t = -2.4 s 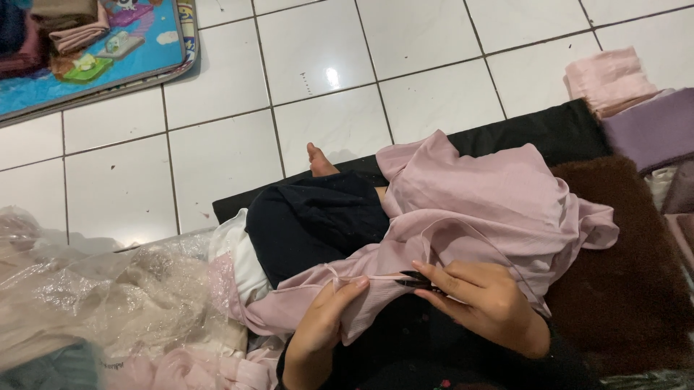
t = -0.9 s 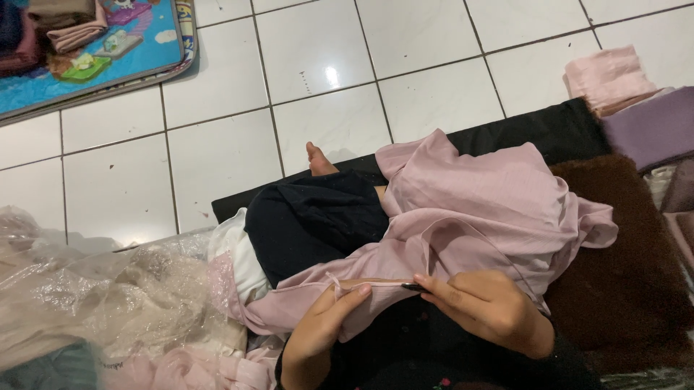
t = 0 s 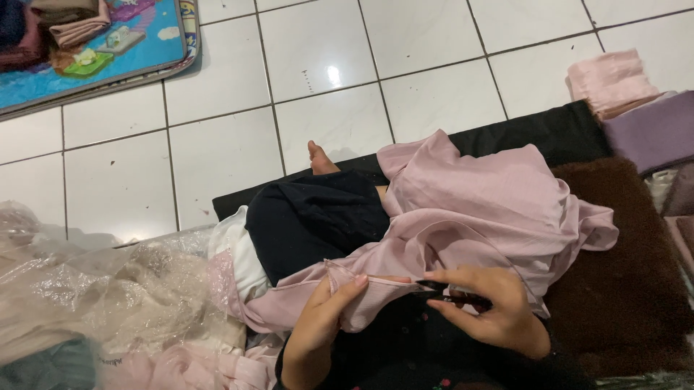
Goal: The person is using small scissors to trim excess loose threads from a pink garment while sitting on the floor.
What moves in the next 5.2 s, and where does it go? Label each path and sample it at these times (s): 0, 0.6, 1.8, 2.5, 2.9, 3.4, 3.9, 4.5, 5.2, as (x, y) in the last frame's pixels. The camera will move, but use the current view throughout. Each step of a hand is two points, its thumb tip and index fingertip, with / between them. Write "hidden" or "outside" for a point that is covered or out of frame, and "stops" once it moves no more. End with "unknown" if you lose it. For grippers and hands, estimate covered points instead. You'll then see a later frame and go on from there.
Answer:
small black thread scissors: (445, 290) (428, 285) (414, 293) (460, 267) (419, 282) (414, 286) (411, 292) (413, 291) (462, 276)
left hand: (359, 281)/(377, 272) (364, 280)/(384, 281) (374, 290)/(398, 287) (372, 278)/(378, 285) (371, 279)/(377, 299) (376, 282)/(388, 303) (375, 282)/(387, 303) (379, 285)/(405, 285) (367, 279)/(367, 313)
right hand: (433, 308)/(428, 273) (424, 297)/(423, 264) (423, 301)/(416, 279) (432, 281)/(432, 261) (418, 291)/(412, 262) (419, 295)/(413, 272) (421, 300)/(412, 279) (421, 298)/(414, 277) (443, 300)/(431, 253)

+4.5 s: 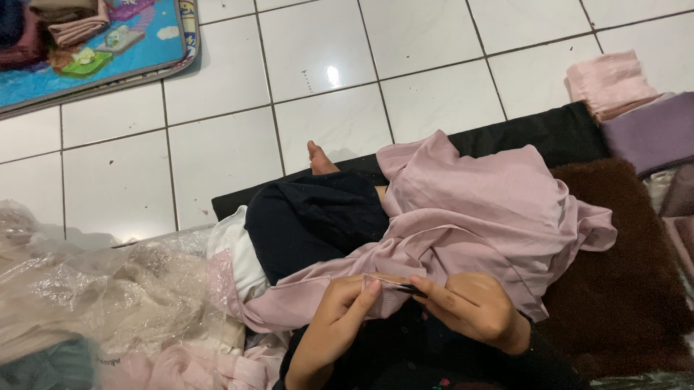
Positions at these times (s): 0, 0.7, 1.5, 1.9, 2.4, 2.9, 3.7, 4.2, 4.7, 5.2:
small black thread scissors: (413, 290) (461, 275) (453, 283) (431, 292) (440, 291) (430, 283) (413, 283) stops
left hand: (378, 284)/(405, 284) (366, 278)/(367, 313) (372, 279)/(374, 304) (376, 283)/(372, 311) (377, 284)/(393, 294) (372, 271)/(373, 292) (378, 279)/(387, 297) (378, 281)/(370, 310) (375, 280)/(372, 307) (378, 280)/(380, 305)
right hand: (421, 297)/(414, 276) (442, 299)/(430, 252) (428, 304)/(425, 271) (418, 301)/(418, 269) (422, 315)/(418, 280) (417, 292)/(417, 264) (413, 285)/(410, 269) (414, 284)/(411, 271) (419, 286)/(419, 266) (419, 287)/(418, 269)

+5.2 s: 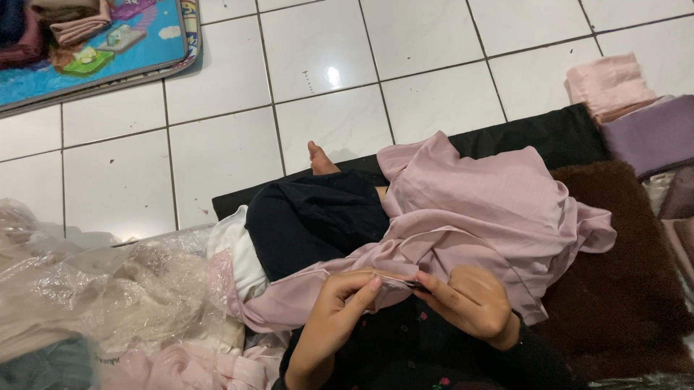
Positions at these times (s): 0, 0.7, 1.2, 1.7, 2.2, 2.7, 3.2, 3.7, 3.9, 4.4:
left hand: (379, 282)/(381, 307) (379, 282)/(380, 308) (384, 283)/(399, 286) (387, 290)/(403, 281) (390, 290)/(409, 279) (393, 299)/(411, 283) (395, 301)/(415, 288) (396, 297)/(409, 281) (398, 299)/(406, 288) (405, 297)/(408, 288)

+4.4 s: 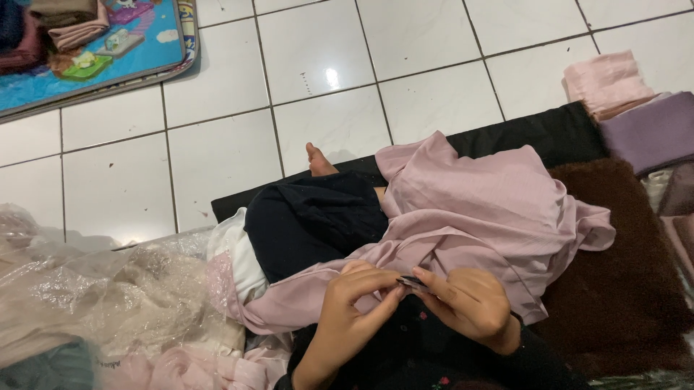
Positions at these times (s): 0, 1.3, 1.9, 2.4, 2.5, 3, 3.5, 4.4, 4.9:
small black thread scissors: (418, 285) (459, 251) (464, 247) (459, 260) (469, 255) (451, 253) (443, 269) (430, 283) (433, 284)
left hand: (402, 296)/(406, 287) (389, 284)/(386, 245) (396, 280)/(397, 282) (396, 282)/(387, 284) (393, 283)/(384, 287) (373, 280)/(374, 290) (385, 287)/(386, 280) (390, 294)/(396, 281) (392, 293)/(399, 282)
right hand: (421, 287)/(417, 267) (432, 266)/(427, 257) (432, 254)/(418, 255) (417, 275)/(418, 277) (421, 268)/(424, 273) (410, 283)/(406, 256) (409, 288)/(405, 283) (419, 294)/(420, 275) (422, 297)/(423, 277)

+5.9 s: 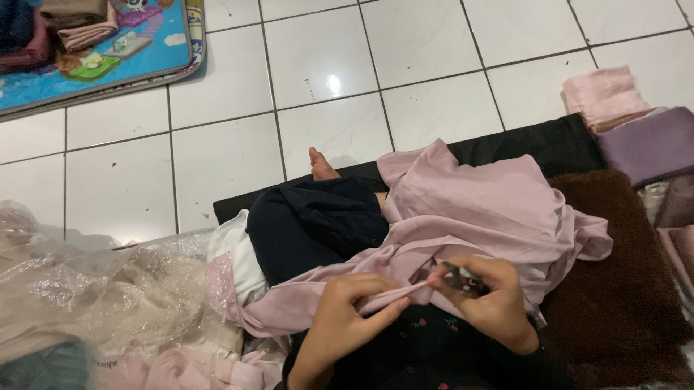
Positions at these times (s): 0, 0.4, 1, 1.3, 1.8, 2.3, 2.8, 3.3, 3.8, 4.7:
small black thread scissors: (463, 281) (471, 276) (440, 292) (423, 320) (435, 286) (422, 284) (416, 291) (456, 286) (425, 288) (506, 263)
left hand: (402, 305)/(401, 299) (386, 293)/(384, 266) (379, 291)/(404, 286) (378, 280)/(403, 284) (367, 275)/(383, 286) (375, 281)/(385, 303) (380, 286)/(400, 295) (366, 278)/(377, 297) (371, 284)/(386, 299) (379, 295)/(367, 305)
right hand: (432, 290)/(431, 278) (437, 283)/(441, 276) (413, 312)/(415, 271) (413, 293)/(403, 288) (429, 292)/(427, 260) (428, 291)/(420, 267) (429, 293)/(418, 271) (451, 292)/(449, 268) (432, 294)/(424, 273) (472, 268)/(475, 261)

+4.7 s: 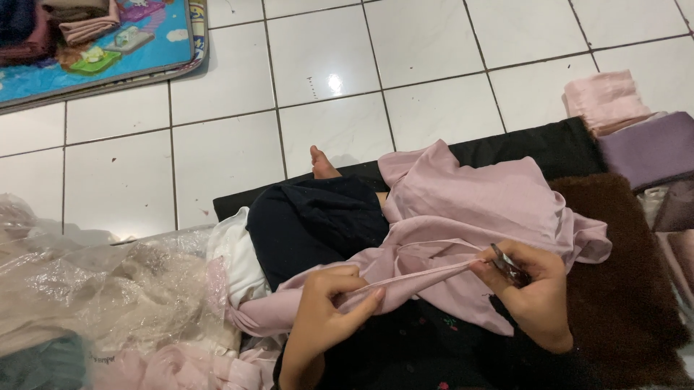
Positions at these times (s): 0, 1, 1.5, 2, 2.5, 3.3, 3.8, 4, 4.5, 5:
small black thread scissors: (507, 265) (429, 293) (424, 297) (424, 296) (423, 296) (423, 301) (431, 301) (422, 300) (425, 302) (421, 305)
left hand: (381, 295)/(368, 305) (373, 294)/(398, 292) (375, 297)/(406, 296) (377, 297)/(410, 293) (379, 299)/(411, 293) (382, 302)/(419, 296) (382, 300)/(417, 295) (382, 301)/(418, 296) stops
right hand: (473, 270)/(477, 263) (436, 298)/(432, 278) (440, 307)/(432, 289) (441, 305)/(434, 288) (440, 303)/(434, 287) (442, 309)/(433, 291) (441, 308)/(436, 286) (440, 309)/(433, 291) stops

